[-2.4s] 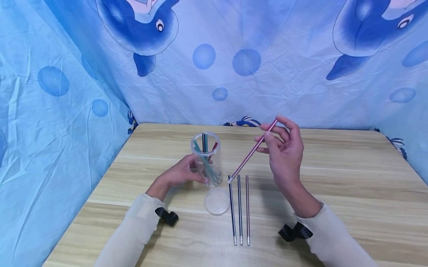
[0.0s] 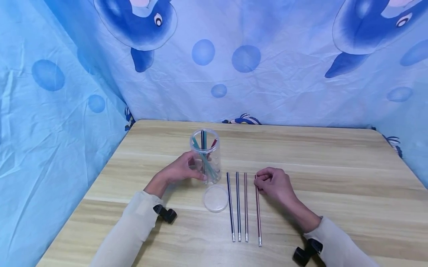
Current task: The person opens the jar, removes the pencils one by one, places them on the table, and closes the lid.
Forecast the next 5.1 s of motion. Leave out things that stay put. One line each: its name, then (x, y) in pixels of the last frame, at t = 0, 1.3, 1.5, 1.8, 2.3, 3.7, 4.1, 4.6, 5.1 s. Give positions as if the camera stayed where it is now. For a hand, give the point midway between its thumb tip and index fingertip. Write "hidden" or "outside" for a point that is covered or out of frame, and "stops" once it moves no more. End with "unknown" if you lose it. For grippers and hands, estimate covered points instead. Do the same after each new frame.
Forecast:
red striped pencil: (258, 210) (257, 183) stops
teal pencil: (206, 165) (206, 165) (206, 165) hidden hidden hidden hidden (206, 162) (207, 149)
right hand: (254, 180) (229, 153) (209, 150) (194, 148) (192, 149) (191, 149) (192, 148) (198, 141) (203, 132)

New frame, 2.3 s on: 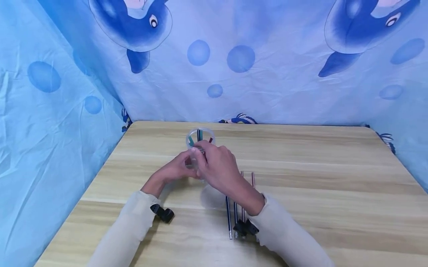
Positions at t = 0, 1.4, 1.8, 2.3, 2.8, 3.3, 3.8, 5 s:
teal pencil: hidden hidden hidden (203, 161) (204, 149) (209, 141) (212, 135) (249, 117)
right hand: (188, 148) (188, 148) (189, 147) (194, 140) (199, 131) (212, 122) (218, 115) (273, 96)

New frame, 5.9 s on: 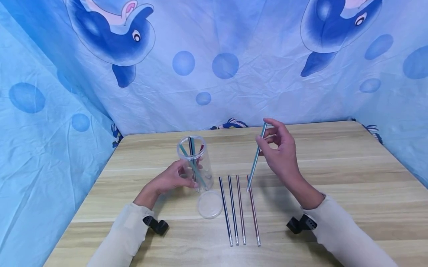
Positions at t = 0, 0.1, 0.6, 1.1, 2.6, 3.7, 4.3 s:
teal pencil: (257, 156) (258, 162) (261, 185) (262, 197) (262, 207) (254, 180) (254, 180)
left hand: (195, 175) (195, 174) (195, 175) (195, 175) (195, 175) (196, 174) (192, 184)
right hand: (258, 128) (256, 133) (253, 156) (252, 170) (251, 180) (194, 154) (177, 166)

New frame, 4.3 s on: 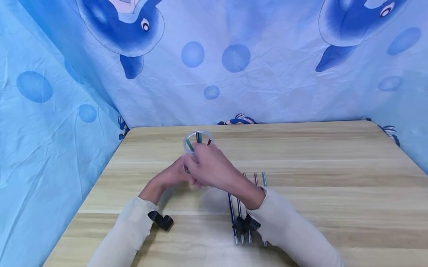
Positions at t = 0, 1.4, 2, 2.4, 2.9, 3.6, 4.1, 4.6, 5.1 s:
teal pencil: (191, 145) (191, 148) (199, 158) (206, 142) (221, 128) (261, 127) (257, 154) (263, 167) (269, 183)
left hand: (198, 179) (200, 173) stops
right hand: (184, 161) (186, 150) (195, 141) (208, 128) (231, 110) (281, 91) (261, 121) (264, 135) (263, 147)

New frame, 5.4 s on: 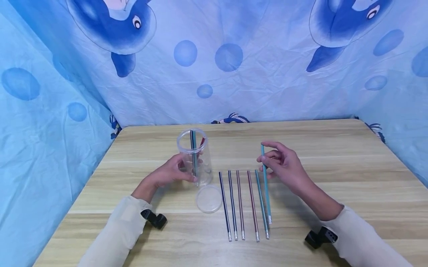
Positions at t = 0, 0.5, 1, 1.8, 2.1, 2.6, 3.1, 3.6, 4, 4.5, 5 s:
teal pencil: (266, 185) (275, 193) (274, 199) (276, 201) (276, 201) (266, 174) stops
right hand: (258, 151) (262, 163) (261, 172) (262, 176) (263, 175) (263, 172) (265, 166) (257, 148) (223, 139) (185, 142) (184, 144)

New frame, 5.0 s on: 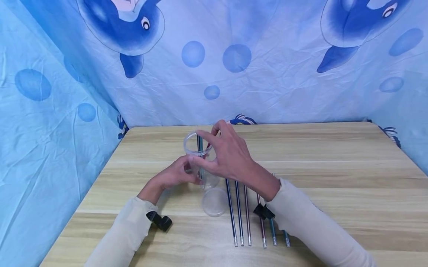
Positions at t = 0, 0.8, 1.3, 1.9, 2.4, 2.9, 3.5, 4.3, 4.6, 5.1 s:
dark blue striped pencil: (199, 151) (200, 160) (200, 161) (203, 155) (205, 152) (206, 148) (213, 136) (240, 120) (250, 120) (248, 133)
right hand: (190, 145) (193, 142) (194, 145) (199, 135) (208, 126) (205, 127) (217, 119) (257, 102) (272, 102) (267, 106)

